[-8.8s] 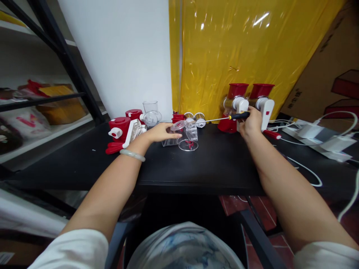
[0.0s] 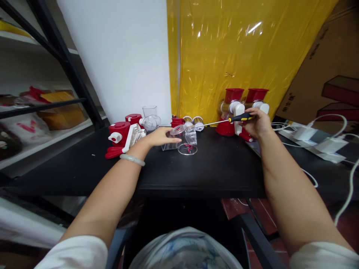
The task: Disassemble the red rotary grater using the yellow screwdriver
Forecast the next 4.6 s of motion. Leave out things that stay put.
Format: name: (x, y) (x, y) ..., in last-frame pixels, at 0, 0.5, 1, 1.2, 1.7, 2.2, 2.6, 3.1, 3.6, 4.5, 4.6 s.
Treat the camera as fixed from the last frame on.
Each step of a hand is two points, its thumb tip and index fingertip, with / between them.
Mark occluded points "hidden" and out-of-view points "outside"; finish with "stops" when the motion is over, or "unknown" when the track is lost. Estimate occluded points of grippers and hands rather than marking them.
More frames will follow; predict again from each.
left hand: (180, 141)/(174, 139) (180, 141)/(175, 139) (180, 141)/(175, 139) (180, 141)/(175, 138) (181, 141)/(176, 139) (182, 141)/(180, 132) (182, 141)/(183, 122) stops
right hand: (248, 109)/(248, 111) (245, 109)/(246, 111) (247, 107)/(247, 112) (254, 103)/(246, 112) (248, 106)/(245, 114) (252, 103)/(249, 115) (242, 108)/(245, 113) (242, 113)/(245, 114) (241, 112)/(246, 118) (247, 107)/(246, 113) (248, 105)/(244, 116)

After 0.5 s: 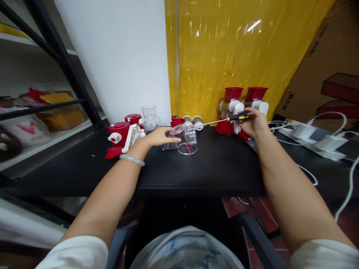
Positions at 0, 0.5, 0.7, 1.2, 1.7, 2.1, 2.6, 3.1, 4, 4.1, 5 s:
left hand: (180, 141)/(174, 139) (179, 141)/(175, 138) (180, 141)/(175, 138) (180, 141)/(175, 139) (181, 141)/(179, 132) (181, 140)/(183, 122) stops
right hand: (244, 108)/(246, 110) (246, 105)/(246, 111) (253, 101)/(246, 111) (248, 105)/(244, 113) (252, 102)/(248, 114) (241, 107)/(245, 112) (242, 112)/(244, 113) (240, 111)/(246, 117) (246, 106)/(245, 112) (247, 104)/(244, 115) (241, 110)/(244, 112)

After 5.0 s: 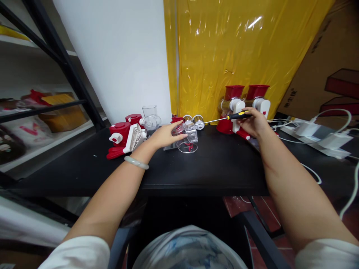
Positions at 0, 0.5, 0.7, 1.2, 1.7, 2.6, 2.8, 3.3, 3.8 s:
right hand: (242, 108)/(246, 110) (241, 107)/(245, 111) (250, 99)/(245, 111) (246, 105)/(246, 109) (243, 109)/(245, 109) (239, 107)/(242, 114) (243, 108)/(246, 110) (244, 106)/(246, 109) (236, 111)/(241, 117)

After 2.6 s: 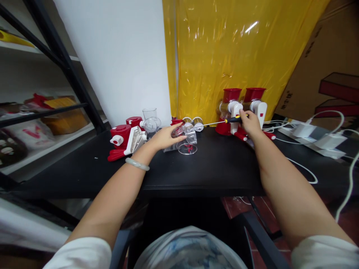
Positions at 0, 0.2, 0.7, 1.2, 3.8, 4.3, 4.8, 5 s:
yellow and black screwdriver: (224, 122) (224, 120) (224, 121) (222, 123) (223, 129) stops
right hand: (237, 110)/(240, 116) (240, 111)/(243, 112) (241, 109)/(243, 112) (233, 114)/(239, 119) (242, 115)/(244, 120) (241, 116)/(244, 122) unknown

